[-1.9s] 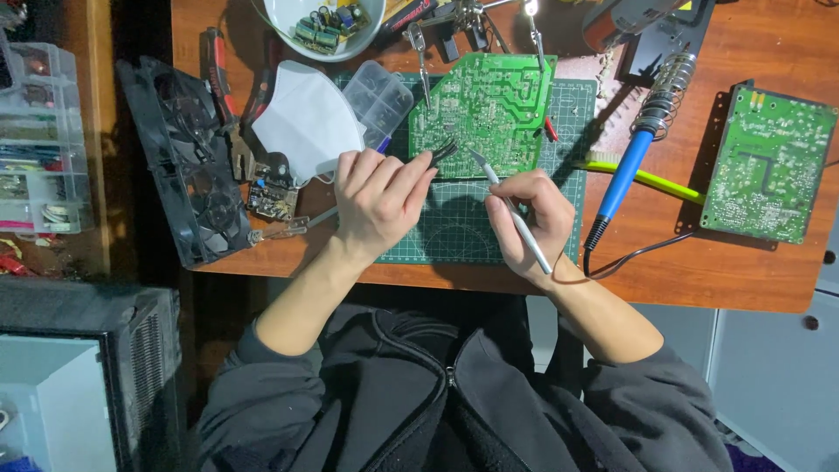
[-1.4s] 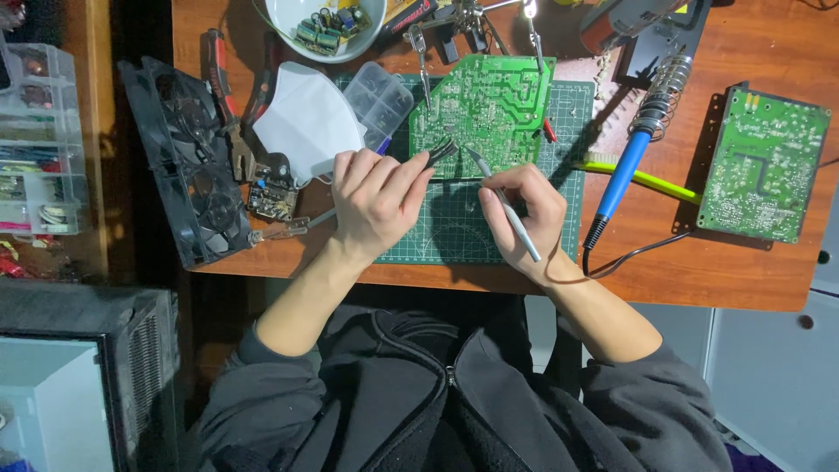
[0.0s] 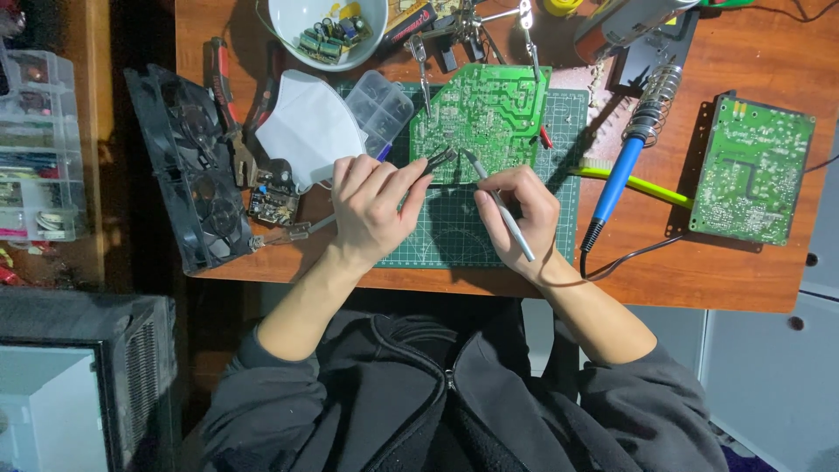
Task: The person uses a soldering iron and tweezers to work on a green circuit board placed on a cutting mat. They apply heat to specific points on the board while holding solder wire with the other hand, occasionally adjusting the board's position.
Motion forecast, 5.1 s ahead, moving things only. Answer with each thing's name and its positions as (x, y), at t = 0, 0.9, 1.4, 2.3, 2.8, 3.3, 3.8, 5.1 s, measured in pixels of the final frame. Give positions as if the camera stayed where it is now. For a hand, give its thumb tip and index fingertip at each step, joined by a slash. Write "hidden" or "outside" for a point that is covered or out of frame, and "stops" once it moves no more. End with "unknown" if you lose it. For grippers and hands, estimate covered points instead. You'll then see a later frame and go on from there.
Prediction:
black tweezers: (435, 163) (436, 162) (428, 161) (421, 169) (426, 169) (424, 172) (418, 173) (409, 168)
silver craft knife: (503, 210) (502, 211) (488, 262) (556, 223) (546, 206) stops
blue soldering iron: (625, 163) (625, 163) (625, 163) (625, 163) (625, 163) (620, 177) (648, 190) (589, 201)
left hand: (430, 174)/(426, 163) (432, 175)/(428, 164) (425, 174)/(421, 163) (422, 176)/(415, 169) (426, 178)/(420, 171) (422, 178)/(420, 171) (424, 178)/(415, 172) (406, 176)/(400, 163)
right hand: (480, 189)/(479, 186) (479, 191)/(479, 187) (467, 254)/(462, 240) (536, 235)/(550, 203) (550, 223)/(587, 198) (617, 161)/(635, 135) (644, 199)/(656, 170) (588, 194)/(575, 185)

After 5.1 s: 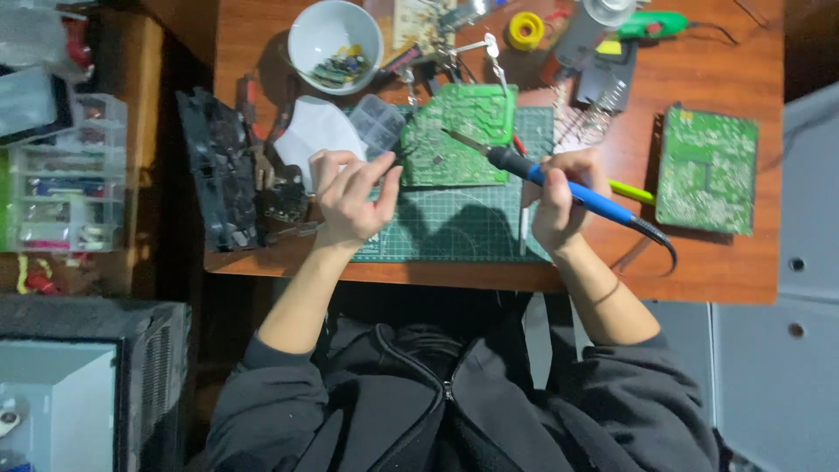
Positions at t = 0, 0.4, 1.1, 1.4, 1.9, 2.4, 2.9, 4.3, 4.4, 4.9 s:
black tweezers: (400, 160) (414, 134) (408, 145) (410, 145) (408, 142) (412, 145) stops
blue soldering iron: (551, 181) (528, 166) (529, 185) (538, 207) (526, 196) (532, 210) (526, 207) stops
left hand: (397, 167)/(392, 156) (411, 146)/(409, 134) (408, 157)/(400, 142) (407, 155)/(399, 144) (407, 154)/(402, 143) (410, 156)/(405, 145) stops
right hand: (545, 169)/(538, 169) (536, 165)/(516, 144) (550, 188)/(512, 164) (530, 187)/(522, 184) (517, 183)/(500, 169) (512, 186)/(514, 194) (500, 184)/(505, 187) (495, 186)/(501, 185) stops

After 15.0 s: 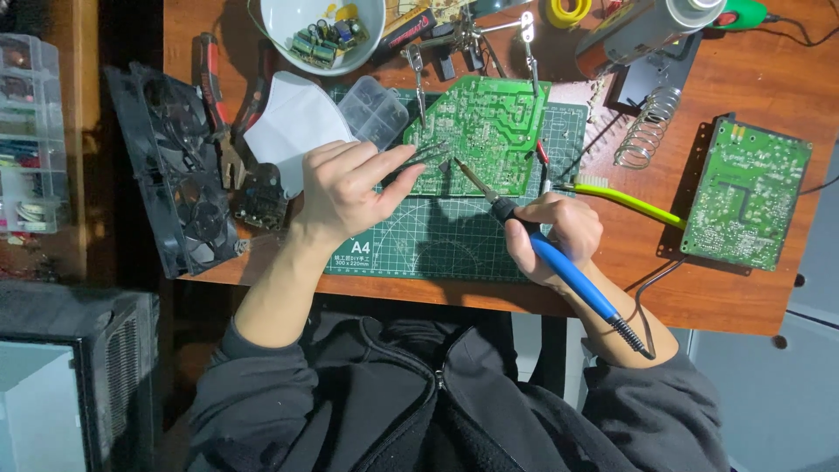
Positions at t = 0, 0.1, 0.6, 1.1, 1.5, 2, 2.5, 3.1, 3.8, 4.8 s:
black tweezers: (421, 156) (421, 156) (420, 156) (420, 155) (420, 156) (420, 156) (420, 156) (420, 156) (392, 140) (464, 228)
blue soldering iron: (539, 241) (538, 241) (537, 241) (536, 241) (540, 242) (537, 241) (532, 243) (536, 244) (597, 233) (599, 273)
left hand: (418, 164)/(414, 153) (419, 166)/(414, 153) (420, 165)/(413, 154) (419, 164)/(412, 152) (419, 165)/(413, 153) (419, 165)/(412, 154) (420, 165)/(414, 154) (422, 166)/(416, 156) (374, 159)/(383, 143) (460, 238)/(454, 239)
right hand: (511, 220)/(514, 214) (510, 218)/(514, 213) (511, 217)/(514, 215) (510, 220)/(514, 215) (511, 219)/(515, 214) (509, 220)/(515, 216) (502, 224)/(509, 219) (507, 225)/(513, 223) (581, 203)/(574, 200) (614, 295)/(574, 235)

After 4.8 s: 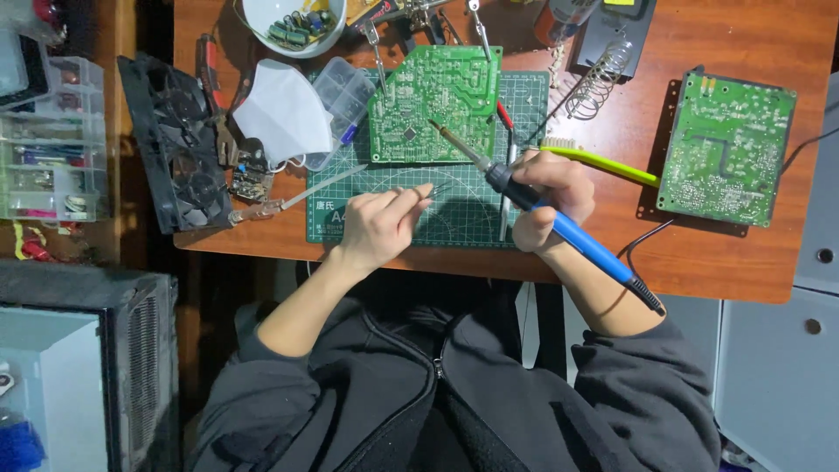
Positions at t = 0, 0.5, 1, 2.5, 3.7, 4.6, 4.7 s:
black tweezers: (431, 191) (442, 192) (439, 193) (412, 201) (408, 202) (399, 194) (400, 194)
blue soldering iron: (540, 210) (529, 211) (528, 209) (520, 218) (513, 213) (519, 201) (520, 201)
left hand: (427, 200)/(423, 203) (431, 202)/(444, 188) (432, 201)/(434, 195) (406, 210)/(408, 206) (400, 210)/(400, 215) (396, 200)/(397, 193) (397, 200)/(399, 193)
right hand: (549, 226)/(520, 179) (530, 221)/(511, 187) (529, 215)/(510, 182) (508, 222)/(497, 196) (492, 210)/(488, 189) (505, 195)/(498, 180) (505, 195)/(498, 180)

